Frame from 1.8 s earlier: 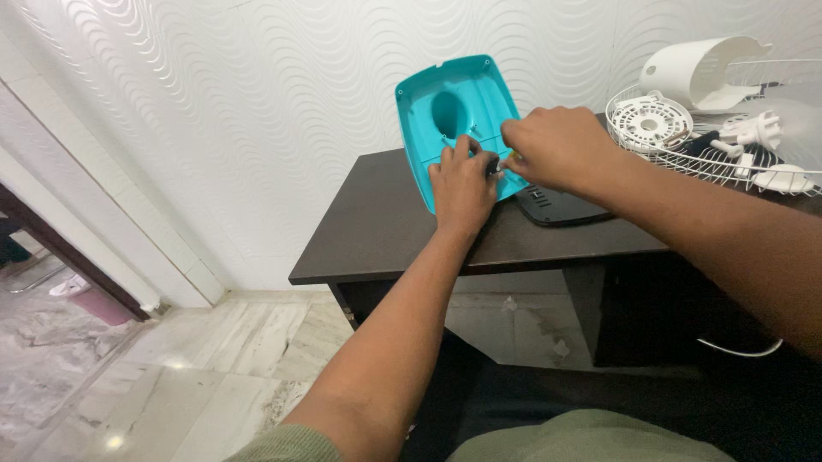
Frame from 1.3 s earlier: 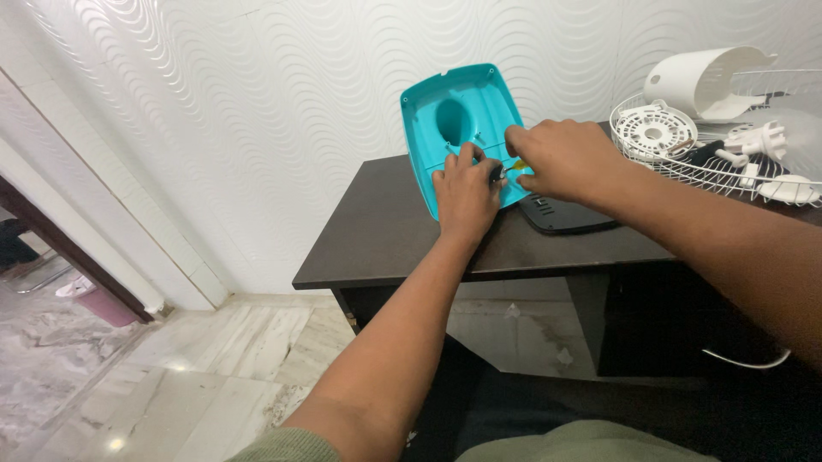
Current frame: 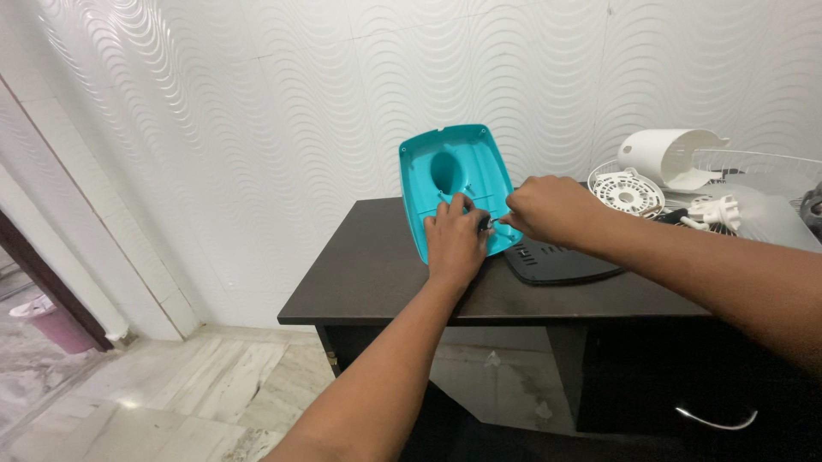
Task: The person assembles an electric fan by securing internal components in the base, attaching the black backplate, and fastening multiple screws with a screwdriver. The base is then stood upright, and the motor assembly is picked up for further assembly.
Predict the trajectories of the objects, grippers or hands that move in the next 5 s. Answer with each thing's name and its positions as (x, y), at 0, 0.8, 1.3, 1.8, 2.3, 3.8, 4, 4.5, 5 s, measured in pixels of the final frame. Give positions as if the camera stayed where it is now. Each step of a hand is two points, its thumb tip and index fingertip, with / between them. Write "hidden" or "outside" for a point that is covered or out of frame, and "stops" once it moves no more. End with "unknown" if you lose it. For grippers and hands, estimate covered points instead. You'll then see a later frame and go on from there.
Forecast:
yellow-handled screwdriver: (502, 219) (510, 219) (503, 219) (498, 224) (498, 222) (515, 214) (510, 219) (478, 232) (477, 230)
left hand: (490, 234)/(486, 220) (489, 234)/(485, 220) (489, 234)/(484, 220) (487, 233)/(484, 222) (486, 232)/(486, 222) (434, 221)/(422, 211) (445, 240)/(420, 205) stops
right hand: (510, 226)/(528, 215) (510, 229)/(514, 208) (509, 224)/(513, 216) (506, 233)/(517, 225) (504, 224)/(510, 221) (506, 222)/(514, 218) (502, 227)/(501, 209) (470, 238)/(468, 228) (468, 234)/(467, 225)

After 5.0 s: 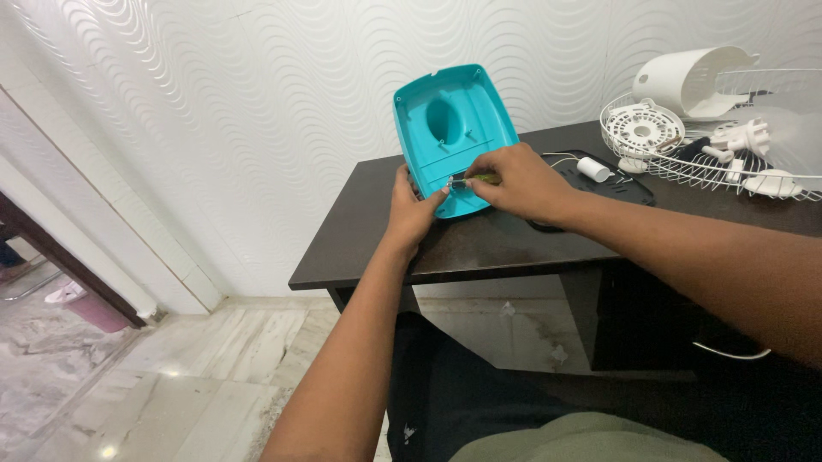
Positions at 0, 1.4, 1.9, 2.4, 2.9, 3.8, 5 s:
teal plastic fan base: (456, 140) (457, 139) (457, 139) (466, 141) (451, 142) (450, 143) (473, 147)
yellow-handled screwdriver: (480, 180) (461, 184) (463, 180) (511, 156) (564, 176) hidden (558, 183)
white cylindrical capacitor with wires: (593, 169) (593, 169) (593, 169) (593, 169) hidden hidden (600, 131)
left hand: (447, 187)/(419, 161) (444, 187)/(438, 178) (445, 186)/(438, 178) (447, 185)/(430, 167) (424, 177)/(395, 162) (430, 180)/(396, 164) (444, 189)/(428, 170)
right hand: (470, 184)/(470, 176) (466, 195)/(467, 190) (464, 183)/(469, 182) (515, 145)/(507, 152) (557, 191)/(554, 179) (541, 205)/(532, 193) (600, 146)/(603, 108)

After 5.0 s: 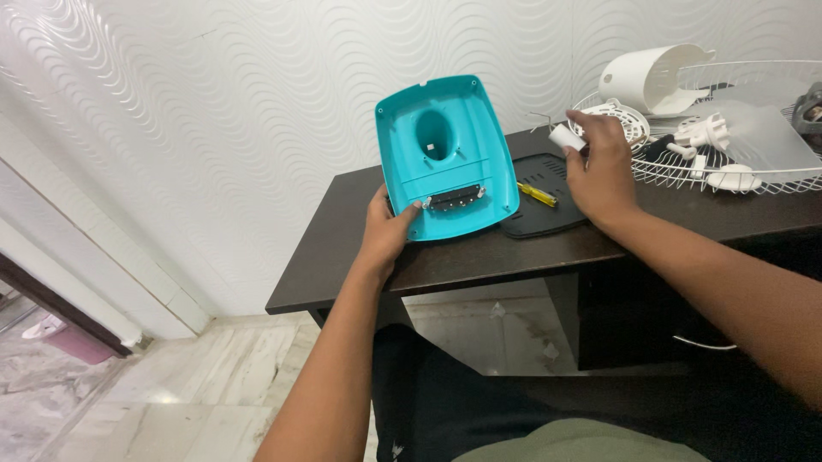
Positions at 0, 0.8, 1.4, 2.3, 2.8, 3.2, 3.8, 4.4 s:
teal plastic fan base: (447, 159) (445, 162) (445, 162) (445, 159) (426, 155) (427, 156) (436, 160) (444, 155)
white cylindrical capacitor with wires: (566, 139) (461, 157) (451, 157) (430, 156) (407, 145) (417, 157) (428, 154) (452, 163)
left hand: (421, 202)/(404, 184) (457, 182)/(446, 144) (438, 161)/(437, 134) (429, 166)/(434, 134) (409, 168)/(419, 136) (426, 170)/(417, 133) (443, 169)/(424, 124) (456, 169)/(450, 134)
right hand: (569, 152)/(569, 115) (477, 164)/(468, 141) (463, 173)/(463, 143) (514, 152)/(509, 141) (519, 217)/(517, 195) (516, 207)/(504, 206) (512, 192)/(505, 175) (471, 161)/(479, 148)

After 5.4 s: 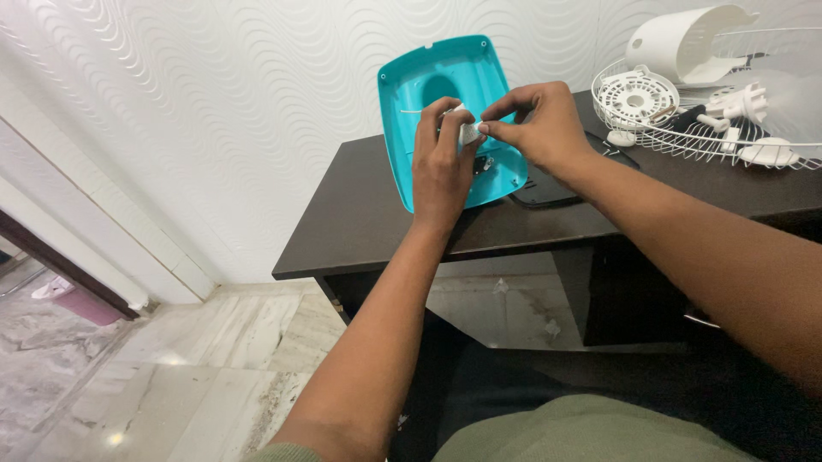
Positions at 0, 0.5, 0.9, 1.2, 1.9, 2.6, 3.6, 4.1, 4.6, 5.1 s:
white cylindrical capacitor with wires: (466, 127) (444, 112) (427, 114) (431, 112) (439, 112) (444, 117) (437, 116) (436, 116) (441, 111) (443, 108)
left hand: (478, 135)/(469, 120) (467, 128)/(465, 116) (443, 125)/(447, 114) (445, 121)/(448, 113) (442, 106)/(445, 105) (448, 123)/(453, 117) (451, 122)/(453, 118) (451, 122)/(453, 117) (453, 127)/(456, 118) (460, 125)/(456, 120)
right hand: (484, 129)/(486, 119) (508, 113)/(506, 97) (508, 148)/(515, 124) (506, 154)/(512, 125) (507, 156)/(515, 130) (506, 155)/(516, 129) (506, 155)/(516, 128) (506, 156)/(515, 129) (511, 157)/(519, 130) (517, 150)/(519, 122)

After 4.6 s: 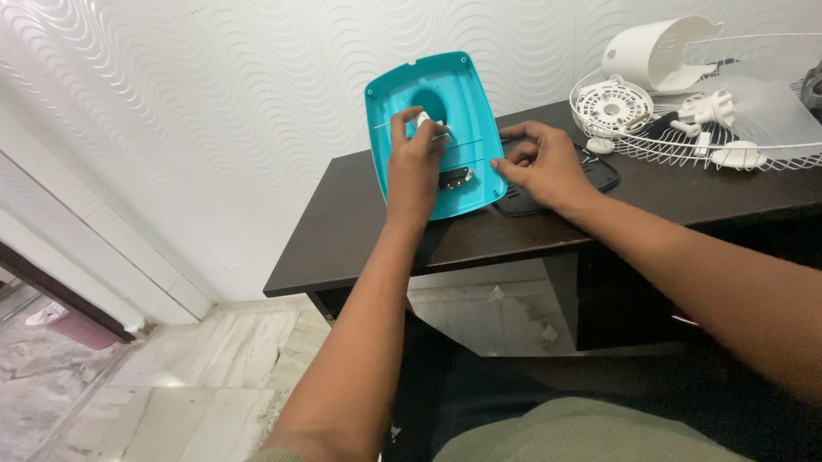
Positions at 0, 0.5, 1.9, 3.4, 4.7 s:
yellow-handled screwdriver: hidden (530, 172) (473, 107) (466, 107) (453, 112)
left hand: (438, 138)/(440, 129) (445, 135)/(441, 131) (438, 136)/(442, 126) (441, 135)/(430, 118) (443, 136)/(431, 109)
right hand: (495, 165)/(503, 139) (501, 158)/(503, 131) (477, 112)/(478, 99) (466, 109)/(475, 103) (459, 116)/(471, 95)

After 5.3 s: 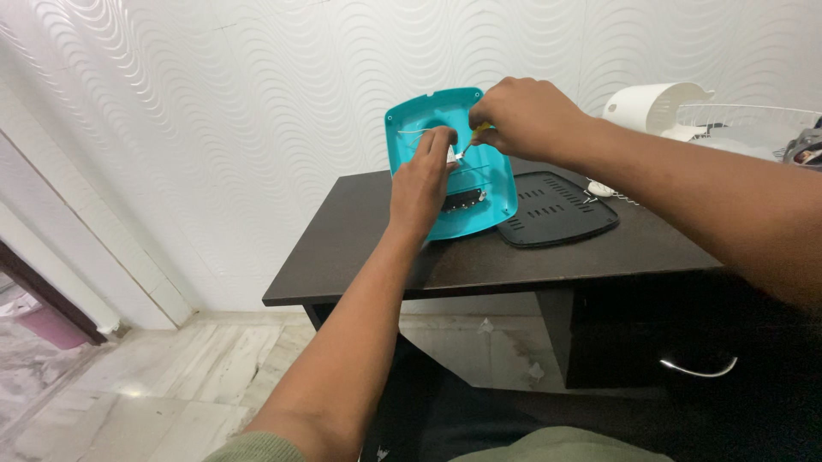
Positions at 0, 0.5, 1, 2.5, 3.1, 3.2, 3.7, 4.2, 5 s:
yellow-handled screwdriver: (477, 133) (474, 133) (468, 140) (467, 146) (474, 139) (473, 143) stops
left hand: (456, 162)/(450, 138) (456, 162)/(449, 139) (456, 163)/(449, 139) (456, 164)/(449, 141) (454, 163)/(447, 141) (455, 163)/(448, 140) (455, 163)/(446, 141) (452, 168)/(439, 136) (450, 169)/(407, 156)
right hand: (475, 146)/(483, 131) (477, 146)/(481, 126) (475, 145)/(491, 127) (474, 149)/(490, 136) (474, 153)/(490, 135) (481, 154)/(476, 135) (482, 154)/(479, 146) (475, 157)/(478, 147) (479, 156)/(485, 147)

